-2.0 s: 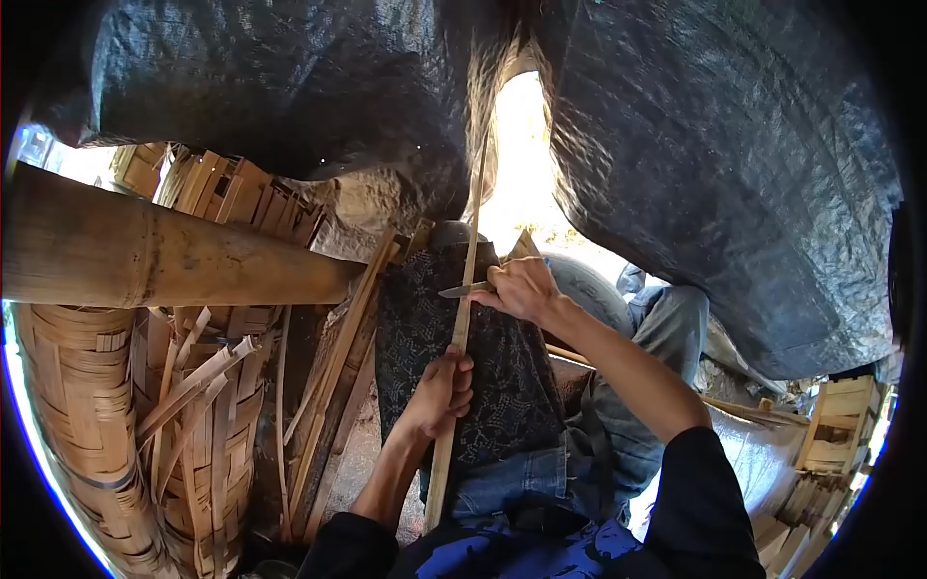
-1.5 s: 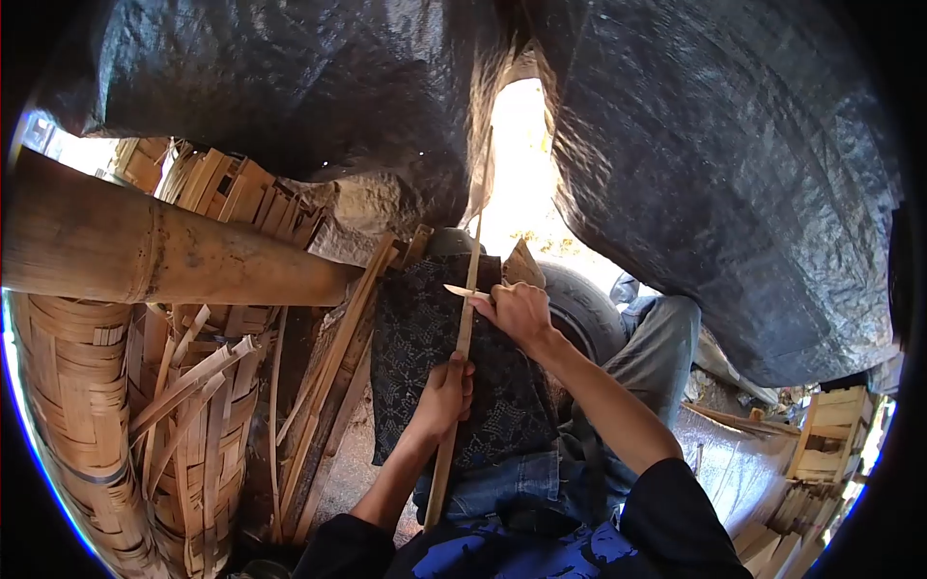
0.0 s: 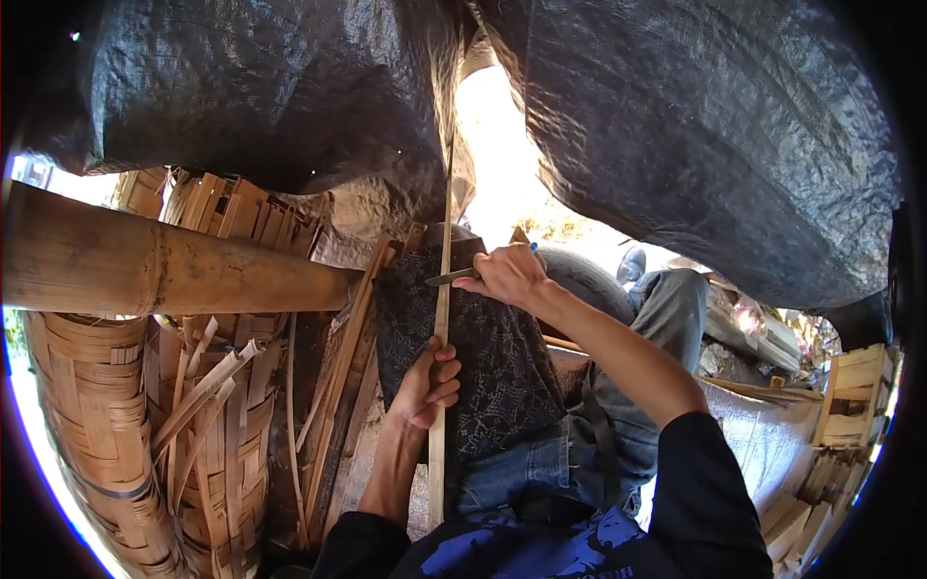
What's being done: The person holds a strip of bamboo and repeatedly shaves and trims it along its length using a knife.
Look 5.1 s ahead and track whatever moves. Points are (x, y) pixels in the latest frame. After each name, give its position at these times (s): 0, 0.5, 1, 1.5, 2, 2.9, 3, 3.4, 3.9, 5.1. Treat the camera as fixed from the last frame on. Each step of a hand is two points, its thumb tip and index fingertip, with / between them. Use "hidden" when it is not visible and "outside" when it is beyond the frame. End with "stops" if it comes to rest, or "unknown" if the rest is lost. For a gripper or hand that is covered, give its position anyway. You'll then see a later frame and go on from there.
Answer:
long thin bamboo strip: (440, 327) (451, 321) (456, 319) (447, 324) (457, 328) (458, 332) (463, 332) (461, 341) (467, 338) (451, 333)
knife with blue handle: (469, 274) (476, 284) (475, 283) (465, 284) (471, 284) (489, 303) (492, 305) (483, 327) (494, 251) (475, 291)
left hand: (435, 342)/(439, 361) (445, 341)/(455, 367) (449, 344)/(457, 369) (442, 349)/(447, 369) (449, 351)/(465, 372) (445, 358)/(454, 380) (449, 355)/(462, 377) (449, 353)/(462, 370) (454, 361)/(468, 381) (441, 359)/(455, 376)
right hand: (459, 287)/(498, 277) (462, 292)/(499, 295) (461, 288)/(493, 287) (454, 287)/(490, 294) (461, 287)/(486, 301) (505, 267)/(530, 303) (493, 305)/(521, 329) (485, 329)/(521, 347) (490, 258)/(524, 278) (463, 296)/(492, 303)

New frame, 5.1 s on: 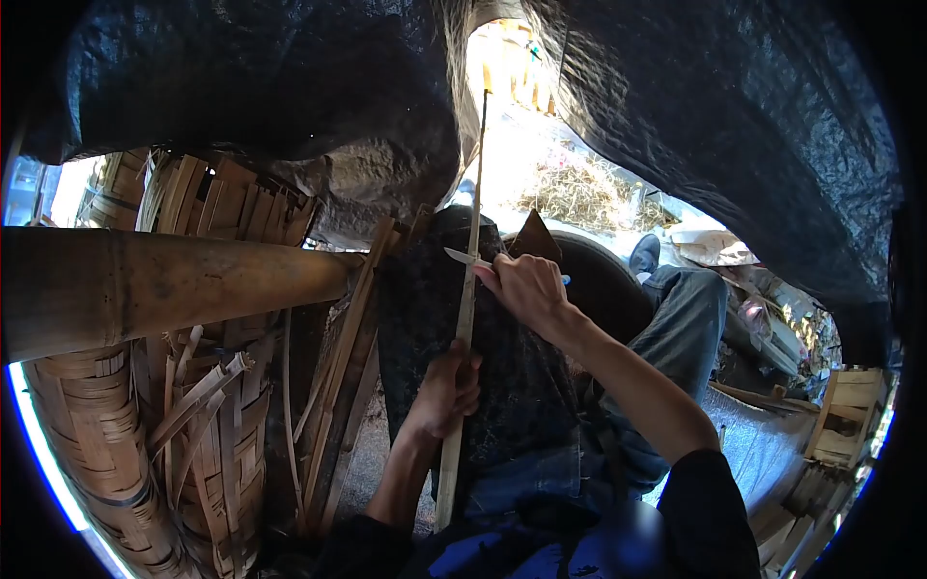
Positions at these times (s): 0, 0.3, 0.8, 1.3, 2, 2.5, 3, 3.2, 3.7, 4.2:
long thin bamboo strip: (466, 313) (478, 311) (467, 300) (452, 306) (477, 292) (491, 284) (475, 311) (481, 308) stops
knife with blue handle: (490, 266) (508, 199) (493, 316) (486, 256) (533, 289) (528, 315) (524, 309) (525, 308) (515, 304) (513, 300)
left hand: (455, 343)/(472, 361) (466, 353)/(485, 375) (450, 338)/(469, 362) (437, 346)/(436, 366) (458, 330)/(478, 353) (469, 329)/(490, 352) (463, 334)/(478, 348) (470, 332)/(486, 346) stops
right hand: (477, 272)/(508, 280) (495, 212)/(525, 224) (493, 314)/(520, 320) (472, 256)/(504, 268) (528, 306)/(535, 295) (534, 330)/(559, 331) (533, 318)/(563, 315) (530, 321)/(562, 318) (522, 319)/(551, 320) (517, 299)/(550, 309)

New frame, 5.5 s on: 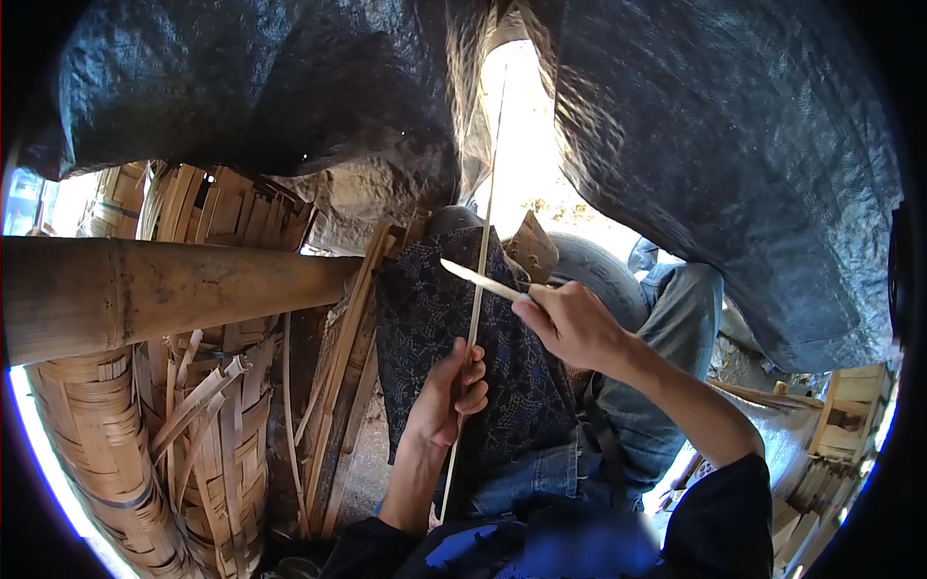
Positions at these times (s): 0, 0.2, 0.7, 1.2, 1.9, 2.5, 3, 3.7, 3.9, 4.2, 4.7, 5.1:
long thin bamboo strip: (477, 304) (483, 309) (475, 311) (500, 310) (463, 307) (478, 314) (467, 305) (468, 309) (468, 310) (473, 311) (466, 301) (455, 307)
knife with blue handle: (511, 294) (508, 322) (504, 312) (513, 230) (499, 322) (507, 240) (494, 318) (493, 282) (494, 281) (504, 286) (494, 298) (487, 307)
left hand: (459, 341)/(477, 354) (475, 346)/(489, 358) (473, 344)/(487, 352) (491, 358)/(503, 367) (455, 338)/(478, 355) (470, 347)/(485, 362) (453, 339)/(477, 359) (460, 341)/(477, 361) (462, 343)/(476, 362) (467, 344)/(479, 362) (451, 339)/(472, 363) (442, 336)/(466, 357)
right hand: (515, 303)/(539, 314) (515, 334)/(547, 339) (505, 325)/(537, 325) (514, 235)/(542, 258) (502, 331)/(537, 338) (511, 250)/(537, 270) (500, 326)/(534, 334) (489, 289)/(528, 301) (487, 289)/(526, 295) (501, 294)/(538, 304) (522, 242)/(546, 272) (490, 317)/(520, 320)

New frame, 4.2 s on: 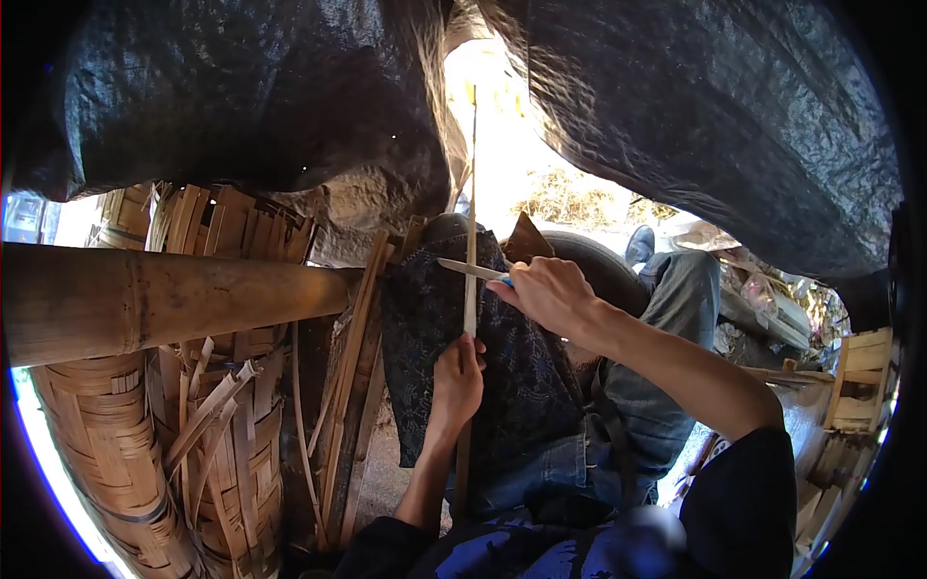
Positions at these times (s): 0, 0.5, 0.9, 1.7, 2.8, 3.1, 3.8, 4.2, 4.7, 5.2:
long thin bamboo strip: (471, 304) (462, 293) (452, 300) (474, 302) (464, 301) (476, 304) (477, 296) (471, 300) (477, 303) (456, 300)
knife with blue handle: (498, 276) (490, 289) (483, 298) (503, 196) (487, 305) (474, 246) (508, 247) (499, 302) (503, 235) (487, 295)
left hand: (467, 337)/(481, 354) (450, 332)/(473, 354) (441, 330)/(466, 349) (462, 341)/(480, 361) (456, 335)/(474, 355) (466, 343)/(484, 365) (467, 337)/(485, 360) (466, 338)/(482, 359) (468, 346)/(486, 367) (445, 333)/(461, 352)
right hand: (495, 284)/(534, 292) (510, 230)/(537, 258) (487, 308)/(517, 309) (502, 205)/(527, 227) (483, 316)/(519, 315) (476, 262)/(508, 272) (510, 258)/(537, 277) (498, 310)/(534, 319) (501, 238)/(528, 257) (489, 303)/(517, 312)

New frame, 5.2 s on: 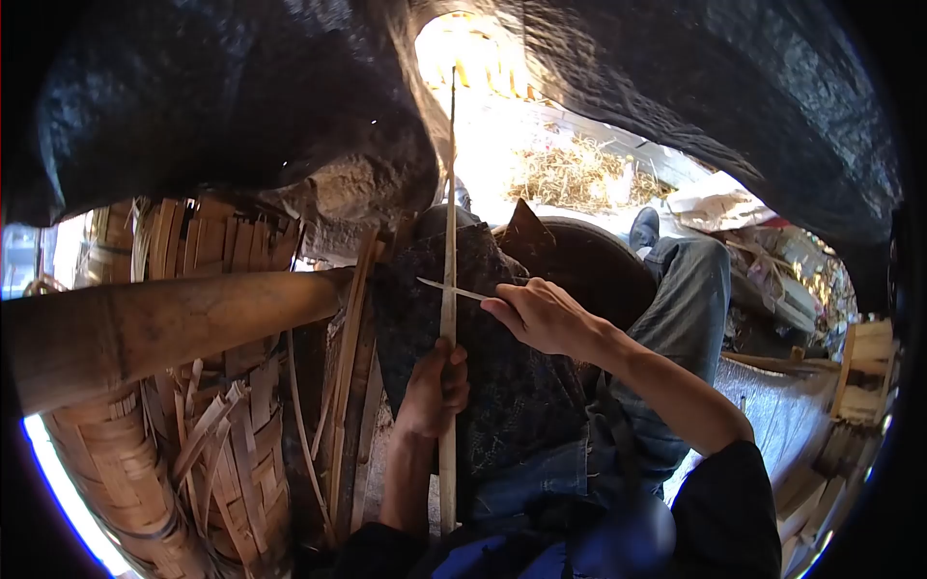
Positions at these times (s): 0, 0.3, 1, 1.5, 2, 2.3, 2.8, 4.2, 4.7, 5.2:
knife with blue handle: (482, 298) (471, 290) (492, 302) (484, 306) (480, 225) (485, 312) (473, 210) (485, 252) (494, 304) (486, 256)
left hand: (439, 340)/(457, 360) (437, 344)/(452, 364) (442, 336)/(465, 348) (437, 337)/(454, 352) (435, 339)/(452, 352) (455, 341)/(460, 360) (450, 343)/(464, 355) (434, 336)/(463, 350) (458, 339)/(478, 355) (443, 340)/(467, 360)
right hand: (485, 308)/(515, 315) (473, 297)/(505, 296) (502, 307)/(534, 319) (484, 316)/(518, 316) (489, 235)/(512, 261) (489, 321)/(523, 323) (477, 220)/(503, 235) (498, 261)/(524, 281) (491, 313)/(525, 319) (502, 223)/(530, 258)

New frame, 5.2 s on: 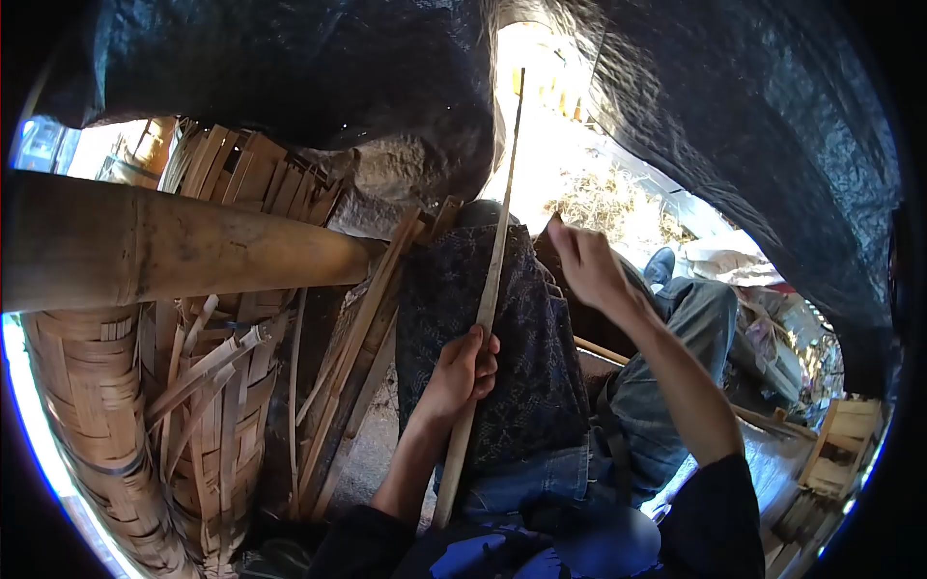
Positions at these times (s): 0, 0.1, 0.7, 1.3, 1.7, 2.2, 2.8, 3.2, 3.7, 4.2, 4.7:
long thin bamboo strip: (488, 301) (489, 300) (466, 299) (487, 305) (501, 305) (490, 302) (486, 303) (481, 291) (489, 298) (491, 293) (472, 295)
knife with blue handle: (531, 254) (532, 247) (512, 229) (522, 305) (533, 264) (524, 288) (518, 263) (519, 279) (520, 300) (519, 199) (516, 300)
left hand: (474, 326)/(493, 350) (472, 323)/(491, 346) (449, 329)/(452, 348) (474, 318)/(493, 336) (486, 327)/(498, 344) (480, 319)/(491, 336) (477, 323)/(488, 338) (462, 319)/(487, 337) (473, 322)/(496, 349) (475, 319)/(496, 346) (455, 319)/(472, 344)
right hand: (553, 227)/(569, 266) (546, 256)/(565, 289) (508, 234)/(528, 248) (527, 313)/(557, 325) (529, 270)/(555, 292) (533, 295)/(556, 311) (517, 279)/(538, 291) (543, 232)/(557, 262) (522, 306)/(549, 316) (528, 210)/(545, 231) (522, 310)/(543, 314)

